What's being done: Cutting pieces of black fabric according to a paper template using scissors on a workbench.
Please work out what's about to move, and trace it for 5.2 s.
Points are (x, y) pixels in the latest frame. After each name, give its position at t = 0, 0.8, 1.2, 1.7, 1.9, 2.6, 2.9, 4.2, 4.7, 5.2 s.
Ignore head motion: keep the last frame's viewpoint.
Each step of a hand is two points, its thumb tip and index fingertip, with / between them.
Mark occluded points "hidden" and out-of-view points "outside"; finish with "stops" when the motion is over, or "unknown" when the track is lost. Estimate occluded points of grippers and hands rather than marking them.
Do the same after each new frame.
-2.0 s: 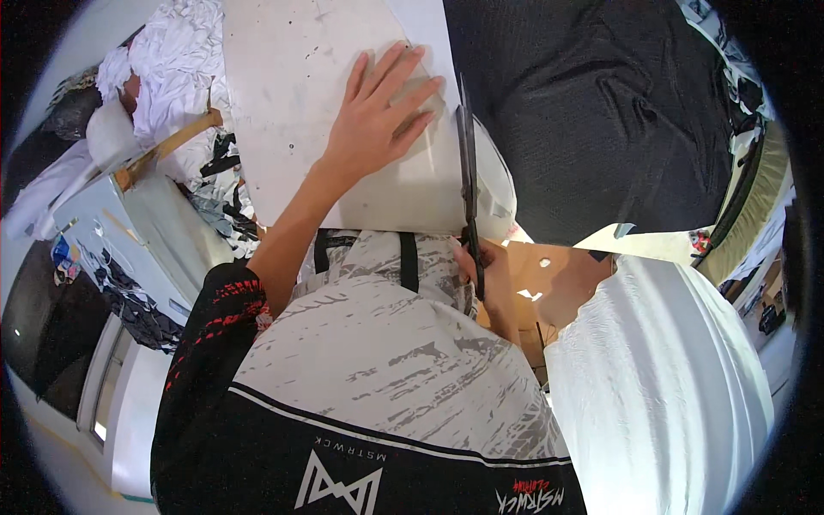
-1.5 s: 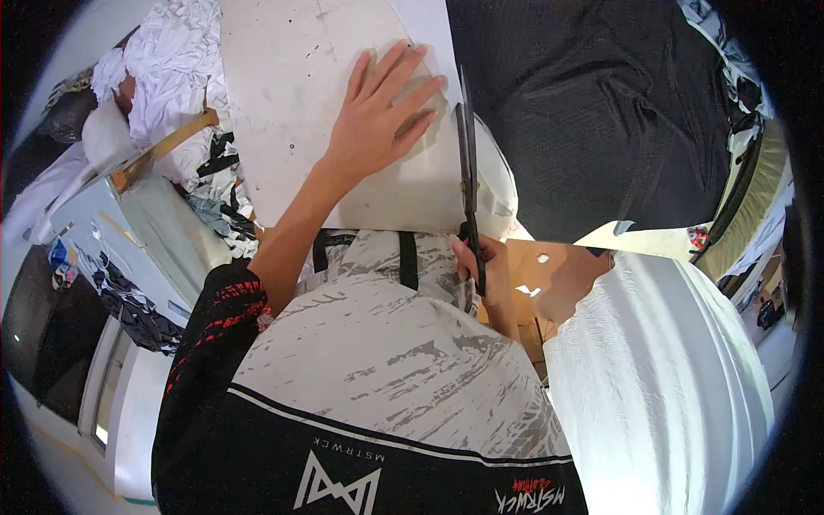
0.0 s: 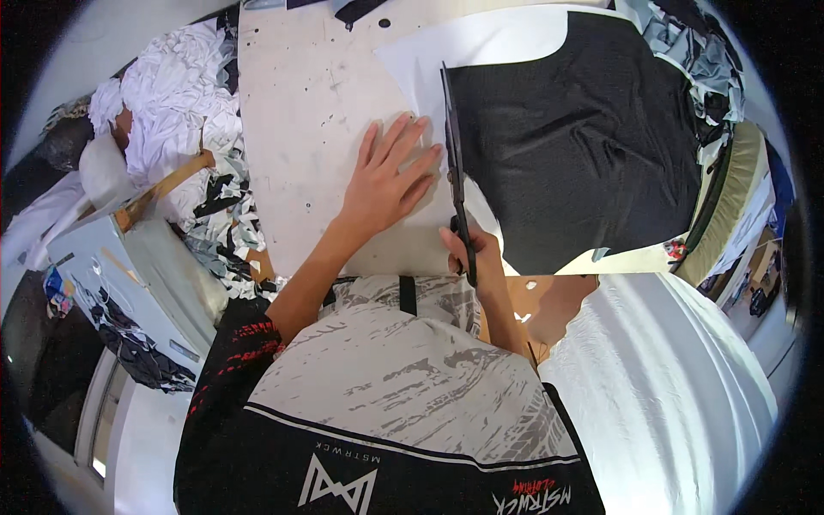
large black tailor's scissors: (457, 187) (511, 128) (549, 223) (602, 270) (589, 290) (598, 319) (589, 326) (612, 180) (659, 91) (641, 156)
black fabric shirt panel: (573, 148) (573, 148) (573, 148) (612, 169) (586, 154) (526, 133) (591, 168) (486, 155) (509, 100) (489, 94)
left hand: (426, 179)/(439, 150) (421, 159)/(429, 128) (427, 152)/(405, 104) (533, 200)/(542, 171) (456, 193)/(470, 157) (601, 130)/(606, 96) (543, 179)/(561, 138) (390, 157)/(375, 111) (447, 38)/outside (409, 61)/(370, 28)
right hand: (440, 231)/(449, 251) (480, 179)/(489, 213) (526, 250)/(519, 277) (574, 289)/(558, 307) (567, 303)/(553, 319) (579, 329)/(562, 342) (570, 332)/(551, 345) (591, 208)/(613, 211) (635, 125)/(643, 135) (631, 200)/(636, 202)

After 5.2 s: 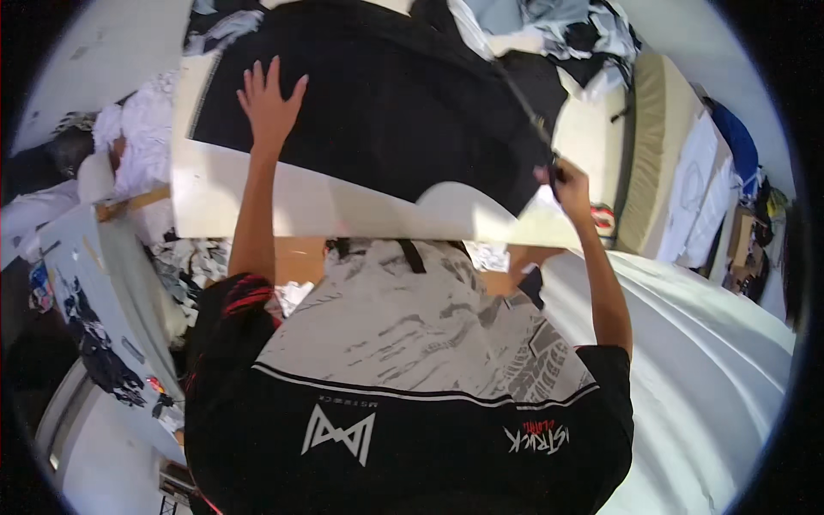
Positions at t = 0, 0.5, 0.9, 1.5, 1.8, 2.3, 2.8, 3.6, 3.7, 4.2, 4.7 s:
large black tailor's scissors: (538, 126) (532, 273) (513, 249) (501, 244) (492, 240) (485, 230) (488, 227) (481, 205) (475, 204) (460, 194) (441, 170)
black fabric shirt panel: (386, 103) (432, 128) stops
left hand: (305, 80)/(277, 58) (419, 219)/(379, 195) (439, 229)/(388, 200) (438, 231)/(387, 200) (441, 230)/(390, 201) (444, 232)/(392, 203) (446, 235)/(392, 205) unknown
right hand: (538, 171)/(546, 174) (548, 307)/(560, 309) (536, 280)/(545, 284) (522, 279)/(528, 280) (509, 271)/(523, 276) (506, 262)/(521, 269) (508, 253)/(525, 260) (514, 235)/(534, 231) (509, 232)/(528, 227) (499, 214)/(519, 204) (484, 174)/(503, 153)

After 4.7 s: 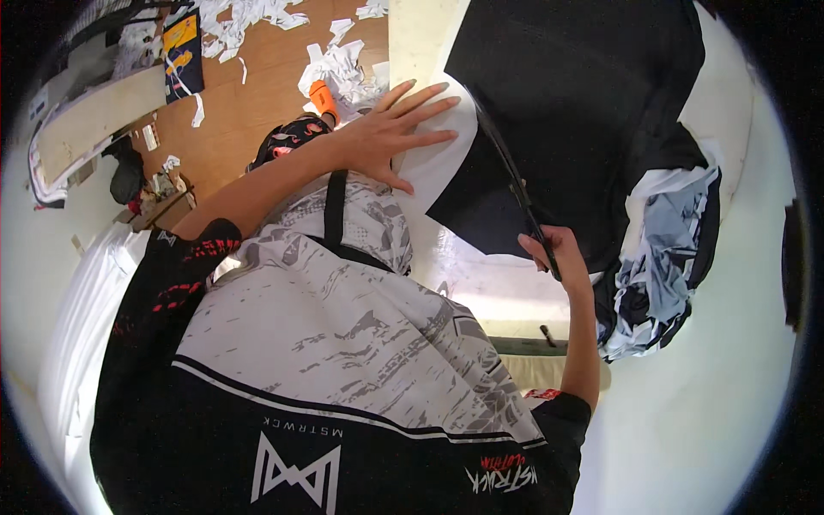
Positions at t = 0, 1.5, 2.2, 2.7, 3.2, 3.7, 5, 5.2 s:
large black tailor's scissors: (518, 187) (481, 195) (456, 166) (457, 169) (455, 166) (462, 157) (473, 155) (469, 159)
black fabric shirt panel: (566, 109) (566, 109) (572, 144) (569, 148) (566, 151) (569, 152) (573, 148) (574, 142)
left hand: (409, 193)/(456, 140) (448, 127)/(461, 99) (465, 110)/(461, 108) (476, 99)/(472, 103) (472, 100)/(470, 105) (470, 112)/(468, 114) (484, 79)/(475, 81) (511, 57)/(501, 56)
right hand: (517, 241)/(536, 259) (465, 244)/(468, 269) (427, 198)/(422, 217) (426, 205)/(424, 221) (424, 204)/(422, 228) (431, 193)/(427, 214) (442, 188)/(443, 212) (441, 194)/(438, 221)

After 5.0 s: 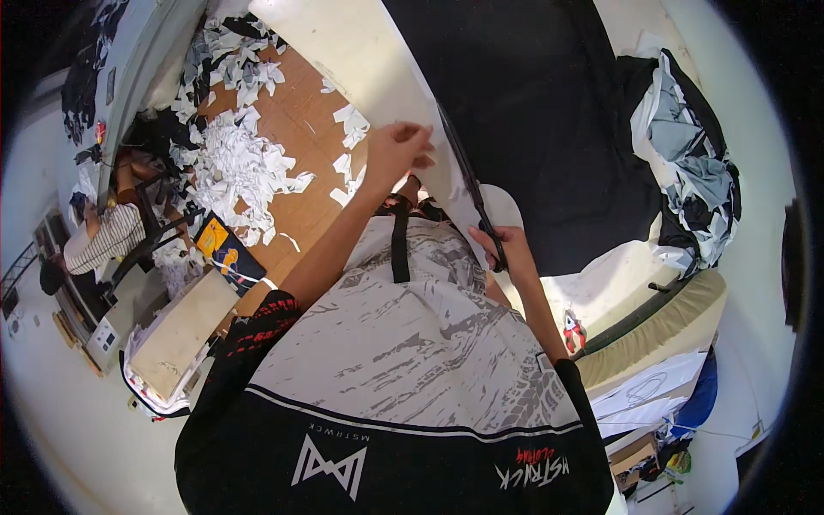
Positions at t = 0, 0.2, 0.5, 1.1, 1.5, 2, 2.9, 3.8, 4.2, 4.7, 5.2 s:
large black tailor's scissors: (474, 191) (474, 195) (475, 194) (474, 186) (473, 184) (474, 176) (484, 154) (489, 140) (482, 125) (480, 115) (480, 113)
black fabric shirt panel: (528, 122) (525, 118) (532, 122) (537, 119) (535, 110) (534, 117) (549, 111) (551, 125) (555, 120) (557, 105) (565, 114)
left hand: (432, 131)/(431, 137) (431, 102)/(429, 106) (441, 112)/(442, 119) (444, 124)/(445, 131) (445, 132)/(447, 137) (453, 141)/(453, 145) (472, 157)/(472, 162) (481, 192)/(489, 194) (487, 190)/(491, 196) (430, 24)/(426, 31) (443, 27)/(445, 34)
right hand: (470, 231)/(486, 250) (473, 236)/(487, 259) (473, 238)/(485, 258) (472, 230)/(482, 249) (469, 234)/(480, 251) (469, 221)/(485, 242) (480, 191)/(498, 213) (483, 179)/(494, 201) (477, 163)/(495, 188) stops

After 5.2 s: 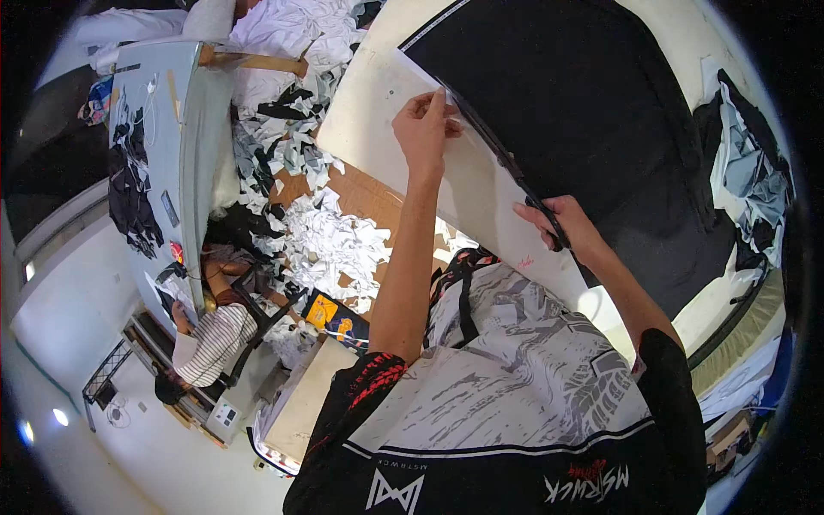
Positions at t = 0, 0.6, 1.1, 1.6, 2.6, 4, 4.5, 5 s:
large black tailor's scissors: (506, 161) (505, 158) (502, 148) (477, 114) (668, 267) (667, 274) (665, 307) (665, 307)
black fabric shirt panel: (579, 129) (574, 124) (582, 126) (590, 112) (606, 129) hidden hidden hidden
black fabric shirt panel with white margin: hidden hidden hidden (729, 146) (729, 146) (732, 149) (703, 164) (692, 321)
left hand: (439, 94)/(446, 98) (443, 96)/(450, 102) (448, 99)/(454, 104) (446, 97)/(453, 102) (587, 183)/(591, 154) (621, 189)/(641, 170) (545, 159)/(544, 136) (425, 124)/(418, 111)
right hand: (517, 208)/(540, 230) (514, 207)/(534, 226) (508, 186)/(536, 207) (486, 149)/(516, 168) (632, 278)/(621, 298) (636, 291)/(636, 294) (637, 192)/(647, 174) (595, 206)/(596, 185)

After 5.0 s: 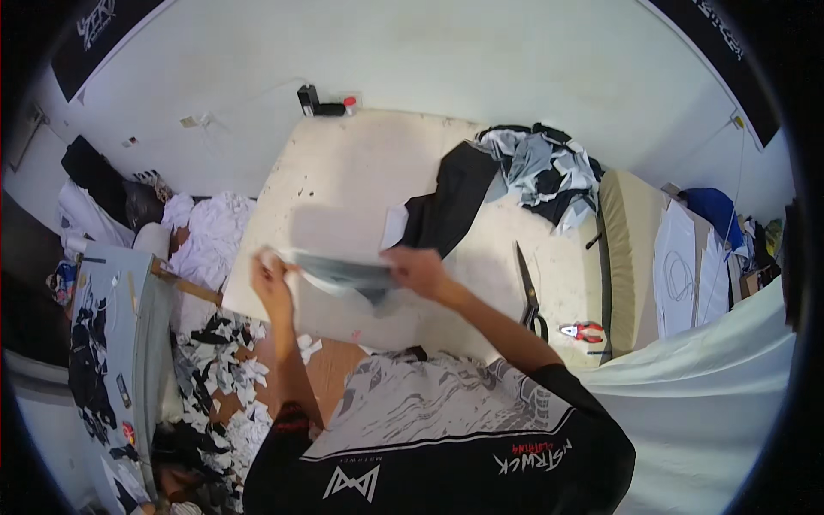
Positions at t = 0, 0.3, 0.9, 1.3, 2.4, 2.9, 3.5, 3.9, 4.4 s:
black fabric shirt panel with white margin: (418, 238) (334, 252) (379, 133) (418, 190) (411, 205) (387, 234) (389, 232) (399, 229) (384, 225)
left hand: (276, 256)/(274, 253) (177, 193)/(175, 182) (137, 97)/(136, 92) (204, 228)/(208, 220) (344, 246)/(343, 241) (322, 251)/(314, 241) (328, 223)/(308, 207) (317, 194)/(295, 184) (297, 238)/(275, 230)
right hand: (393, 271)/(386, 258) (463, 193)/(458, 173) (592, 122)/(592, 111) (566, 266)/(565, 254) (483, 323)/(493, 299) (478, 307)/(485, 293) (470, 257)/(485, 238) (469, 302)/(479, 282) (472, 341)/(478, 320)

